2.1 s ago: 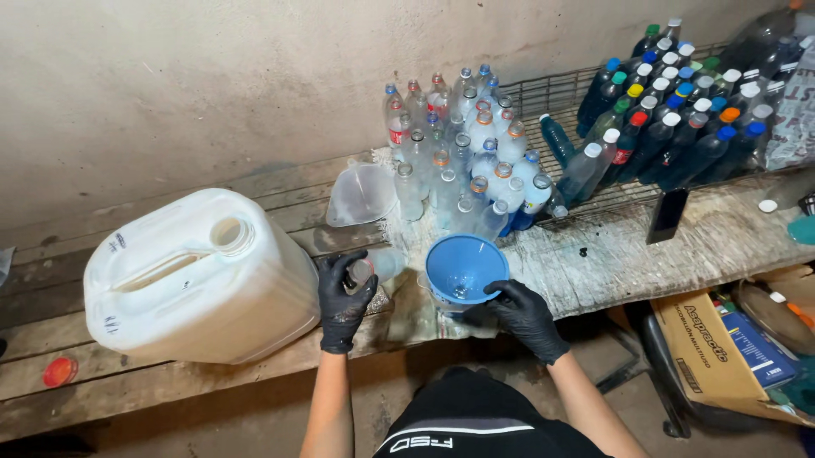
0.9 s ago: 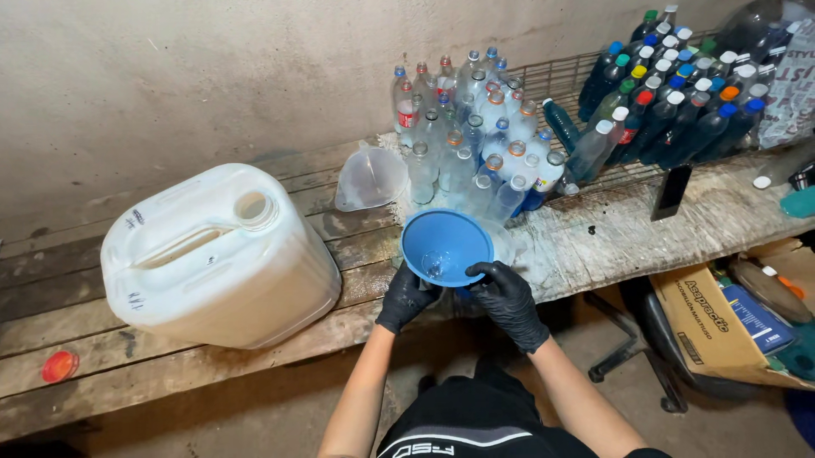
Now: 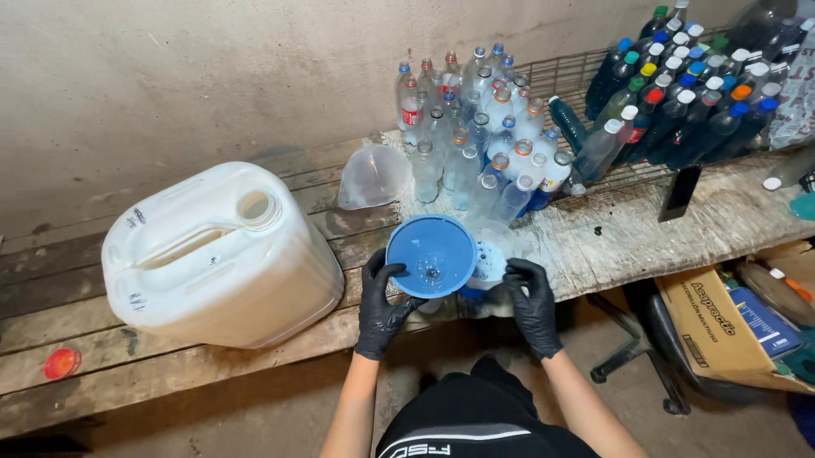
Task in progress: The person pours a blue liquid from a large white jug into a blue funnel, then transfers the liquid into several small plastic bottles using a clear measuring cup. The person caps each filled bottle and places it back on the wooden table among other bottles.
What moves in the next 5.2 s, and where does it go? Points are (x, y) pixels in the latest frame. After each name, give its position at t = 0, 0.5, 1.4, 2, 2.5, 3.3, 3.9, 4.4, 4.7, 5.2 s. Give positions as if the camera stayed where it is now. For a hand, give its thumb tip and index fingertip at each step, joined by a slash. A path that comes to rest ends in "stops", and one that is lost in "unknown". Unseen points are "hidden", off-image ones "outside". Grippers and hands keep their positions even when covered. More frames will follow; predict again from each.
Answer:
blue funnel: (432, 256) (425, 263) (418, 266) (434, 267) stops
clear measuring cup: (489, 261) (488, 258) (506, 279) (518, 284) (500, 271) (509, 279) (510, 282) (519, 276) (522, 278) (524, 284)
left hand: (428, 295)/(405, 264) (427, 305)/(396, 275) (422, 308)/(389, 284) (435, 309)/(405, 284) (439, 310)/(411, 285) (439, 306)/(409, 284) (439, 304)/(409, 283) stops
right hand: (507, 271)/(512, 253) (505, 269)/(508, 248) (533, 232)/(520, 226) (537, 204)/(548, 186) (495, 204)/(522, 179) (492, 208)/(519, 181) (489, 211)/(515, 185) (485, 211)/(519, 181) stops

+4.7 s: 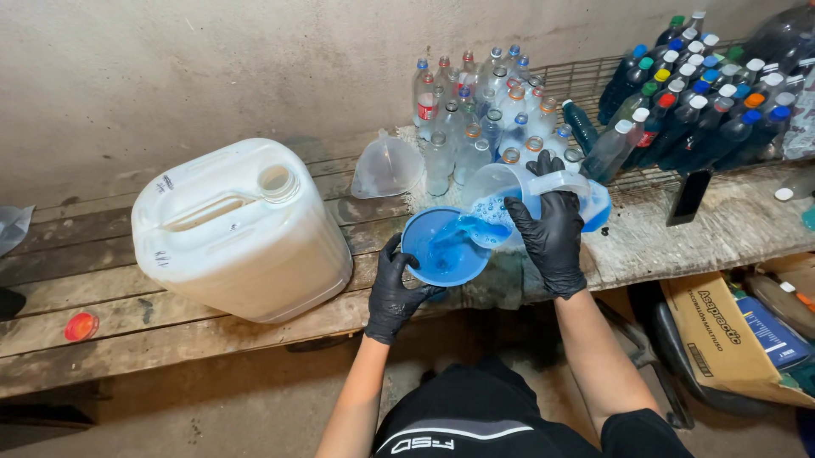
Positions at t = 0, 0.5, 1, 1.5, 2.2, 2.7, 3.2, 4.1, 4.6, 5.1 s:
clear measuring cup: (531, 204) (532, 205) (530, 206) (529, 207) (513, 208) (514, 213) (532, 210) stops
right hand: (495, 188)/(540, 159) (493, 191)/(535, 161) (495, 195)/(530, 166) (489, 195)/(527, 168) (507, 184)/(527, 186) (522, 188)/(539, 189) (499, 197)/(534, 173) (489, 197)/(526, 173) stops

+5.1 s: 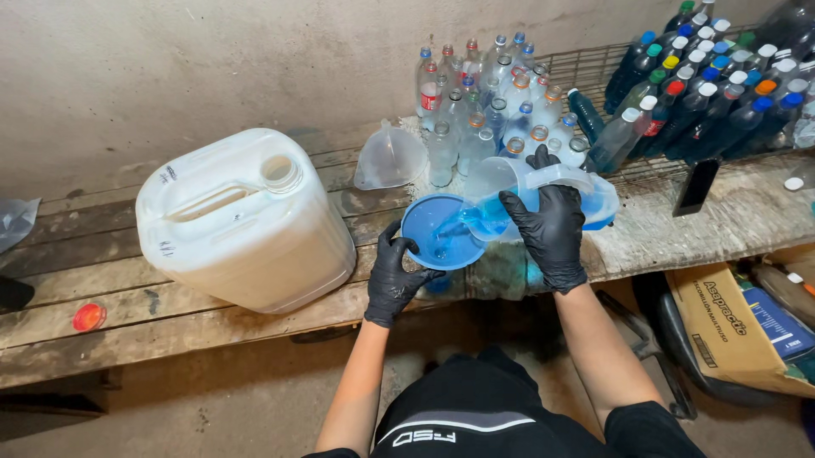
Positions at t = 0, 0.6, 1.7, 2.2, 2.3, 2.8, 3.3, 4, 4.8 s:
clear measuring cup: (536, 200) (531, 200) (544, 201) (542, 201) (540, 201) (517, 204) (531, 227) (503, 232) (508, 241)
right hand: (493, 190)/(530, 165) (502, 193)/(538, 168) (495, 187)/(541, 166) (496, 190)/(539, 170) (502, 193)/(542, 175) (528, 185)/(546, 177) (564, 193)/(557, 192) (531, 212)/(517, 210) (467, 273)/(473, 240)

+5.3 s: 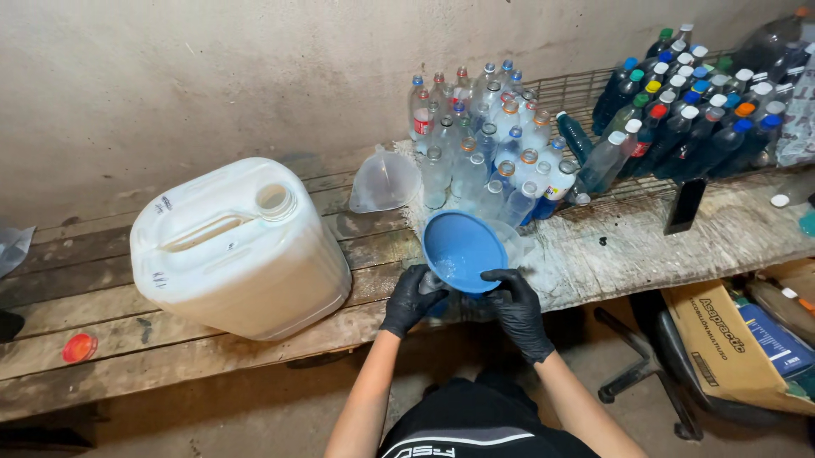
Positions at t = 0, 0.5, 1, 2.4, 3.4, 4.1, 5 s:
blue funnel: (465, 252) (504, 241) (494, 249) (487, 268) stops
clear plastic bottle: (436, 300) (437, 292) (436, 294) (514, 101) (467, 47) (467, 37) (451, 98)
clear bottle with red label: (461, 93) (461, 93) (461, 93) (461, 93) (455, 110) (530, 8) (611, 73)
left hand: (449, 295)/(437, 268) (454, 296)/(441, 269) (460, 293)/(447, 274) (523, 85)/(509, 72) (484, 31)/(461, 14) (481, 15)/(460, 2) (457, 87)/(443, 79)
right hand: (486, 285)/(488, 271) (515, 273)/(520, 263) (503, 284)/(516, 247) (572, 143)/(572, 119) (451, 92)/(445, 83) outside (637, 67)/(651, 48)

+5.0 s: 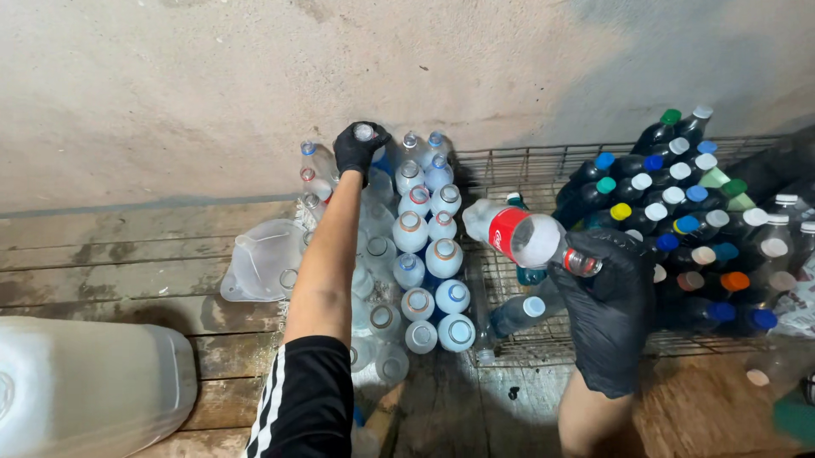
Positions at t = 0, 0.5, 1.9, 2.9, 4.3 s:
blue funnel: (358, 417) (358, 417) (358, 417) (358, 417) (314, 398)
clear plastic bottle: (377, 153) (380, 158) (384, 149) (349, 196) (349, 196)
clear bottle with red label: (520, 235) (518, 244) (502, 298) outside (307, 400)
left hand: (390, 137)/(374, 123) (396, 152)/(373, 133) (387, 128)/(373, 115) outside (319, 416)/(300, 372)
right hand: (551, 243)/(574, 224) (552, 260)/(571, 237) (537, 313)/(560, 292) outside outside

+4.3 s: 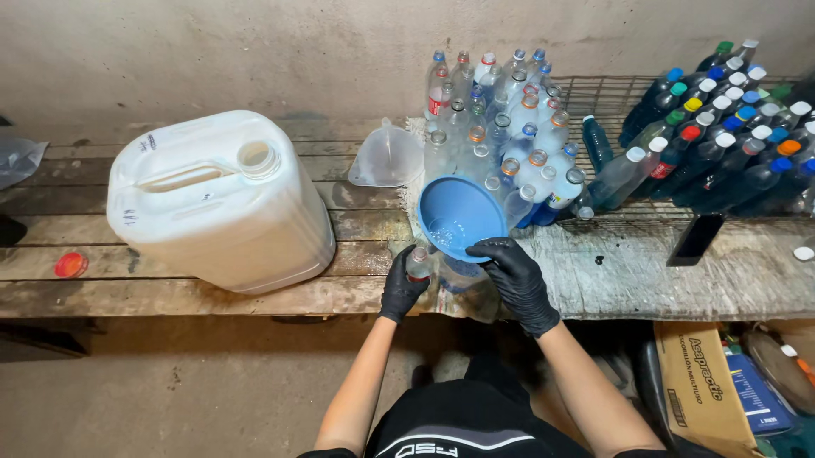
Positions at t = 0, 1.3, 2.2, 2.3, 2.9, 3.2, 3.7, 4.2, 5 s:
blue funnel: (461, 219) (416, 229) (401, 229) (400, 228) (416, 233) (419, 232) (421, 229) (421, 228) (416, 222)
clear measuring cup: (466, 270) (466, 270) (493, 264) (499, 269) (487, 259) (469, 243) (465, 227) (464, 222) (485, 189)
clear bottle with red label: (419, 267) hidden (420, 281) (420, 281) hidden hidden hidden (416, 284) (415, 281)
left hand: (433, 275)/(416, 241) (429, 273)/(393, 249) (413, 270)/(378, 255) (412, 270)/(376, 257) (425, 278)/(390, 259) (428, 276)/(393, 259) (426, 273)/(392, 257) (427, 271)/(393, 254) (421, 261)/(389, 247)
right hand: (482, 258)/(472, 245) (503, 271)/(499, 265) (530, 238)/(500, 223) (537, 242)/(511, 225) (517, 179)/(516, 174) (479, 174)/(497, 164) (459, 161)/(488, 152) (468, 149)/(491, 144) (459, 133)/(488, 121)

